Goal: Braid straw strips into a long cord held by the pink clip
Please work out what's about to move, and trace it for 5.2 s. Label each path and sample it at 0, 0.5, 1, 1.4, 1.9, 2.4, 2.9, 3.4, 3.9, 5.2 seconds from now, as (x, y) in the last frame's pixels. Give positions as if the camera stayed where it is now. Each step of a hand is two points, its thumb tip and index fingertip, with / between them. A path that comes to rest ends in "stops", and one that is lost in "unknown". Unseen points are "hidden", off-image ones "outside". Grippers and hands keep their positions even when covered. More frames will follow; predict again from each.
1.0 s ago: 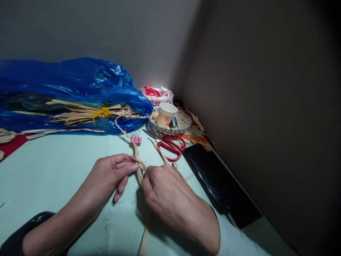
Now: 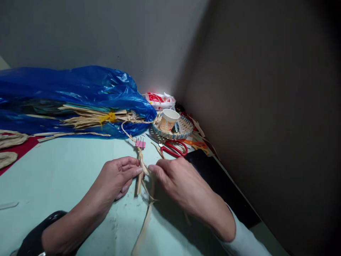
braided straw cord: (142, 166) (140, 164) (140, 166) (138, 163) (136, 165) (137, 165) (138, 164) (138, 165) (136, 162) (139, 163)
left hand: (146, 166)/(141, 167) (145, 166)/(141, 168) (142, 170)/(139, 177) (141, 172)/(138, 178) (140, 168)/(138, 176) (142, 169)/(137, 175) (140, 172)/(137, 179) (139, 173)/(134, 181) (138, 183)/(145, 187) (141, 169)/(136, 179)
right hand: (148, 170)/(156, 184) (144, 171)/(146, 180) (149, 171)/(149, 180) (141, 183)/(138, 184) (139, 171)/(143, 178) (142, 171)/(140, 182) (137, 166)/(145, 181) (139, 171)/(141, 186) (135, 172)/(145, 182) (144, 173)/(141, 182)

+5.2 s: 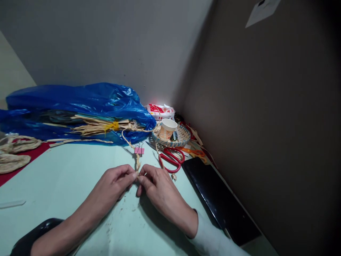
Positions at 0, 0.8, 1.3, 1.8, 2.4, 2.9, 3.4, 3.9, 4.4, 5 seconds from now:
right hand: (141, 178)/(138, 187) (140, 198)/(131, 190) (135, 176)/(136, 192) (139, 178)/(138, 190) (133, 177)/(135, 188) (133, 175)/(133, 184) (137, 179)/(130, 188) (148, 180)/(144, 194) (167, 166)/(168, 167) (161, 169)/(160, 172)

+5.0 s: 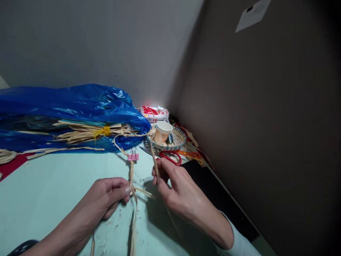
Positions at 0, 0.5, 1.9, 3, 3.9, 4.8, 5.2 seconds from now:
loose straw strip: (158, 178) (139, 198) (145, 199) (189, 204) hidden hidden hidden
left hand: (136, 184)/(128, 200) (135, 187)/(131, 196) (138, 184)/(133, 195) (138, 186)/(132, 197) (134, 187)/(132, 193) (130, 191)/(127, 187) (126, 190)/(119, 207)
right hand: (158, 177)/(156, 181) (141, 201)/(150, 228) (146, 201)/(157, 219) (145, 200)/(144, 212) (135, 188)/(137, 199) (128, 189)/(129, 200) (127, 189)/(130, 197)

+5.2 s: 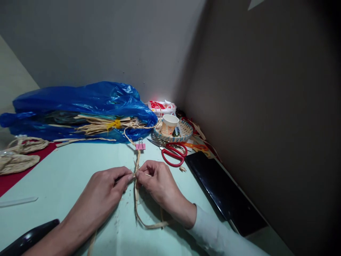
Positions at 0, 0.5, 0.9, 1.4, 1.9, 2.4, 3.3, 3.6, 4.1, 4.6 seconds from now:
left hand: (135, 174)/(130, 188) (131, 190)/(139, 191) (132, 200)/(143, 186) (145, 173)/(142, 175) (144, 173)/(140, 181) (139, 178)/(133, 190) (141, 180)/(136, 189) (137, 181)/(135, 196) (132, 185)/(134, 198) (135, 181)/(135, 190)
right hand: (137, 174)/(138, 181) (136, 175)/(136, 181) (134, 174)/(138, 177) (135, 172)/(140, 176) (139, 175)/(135, 186) (145, 188)/(140, 190) (135, 179)/(138, 192) (136, 177)/(139, 196) (137, 178)/(137, 197) (135, 177)/(136, 193)

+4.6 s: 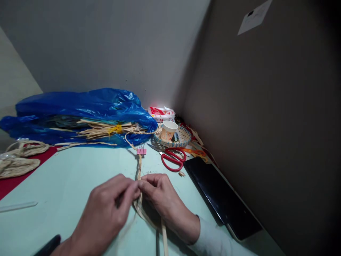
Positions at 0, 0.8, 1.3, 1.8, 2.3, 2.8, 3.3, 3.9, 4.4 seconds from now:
left hand: (137, 185)/(136, 194) (143, 181)/(139, 184) (144, 187)/(137, 195) (142, 182)/(136, 190) (143, 188)/(141, 188) (134, 191)/(136, 199) (136, 201)/(140, 205) (141, 188)/(140, 200) (142, 187)/(139, 199)
right hand: (137, 181)/(137, 197) (143, 186)/(140, 202) (146, 202)/(140, 201) (137, 206)/(132, 201) (136, 184)/(139, 198) (140, 184)/(138, 200) (136, 185)/(135, 197) (137, 186)/(137, 207) (146, 190)/(145, 202)

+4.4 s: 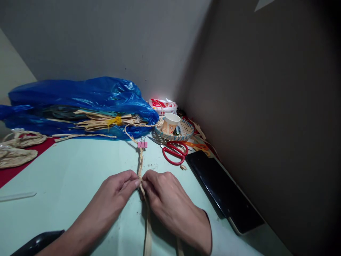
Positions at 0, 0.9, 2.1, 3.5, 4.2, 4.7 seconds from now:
left hand: (142, 179)/(139, 191) (140, 182)/(134, 194) (140, 184)/(136, 200) (142, 185)/(140, 191) (137, 184)/(129, 198) (141, 183)/(136, 193)
right hand: (147, 183)/(146, 195) (134, 197)/(137, 202) (137, 181)/(138, 188) (137, 186)/(138, 184) (139, 201)/(137, 209) (136, 186)/(140, 197)

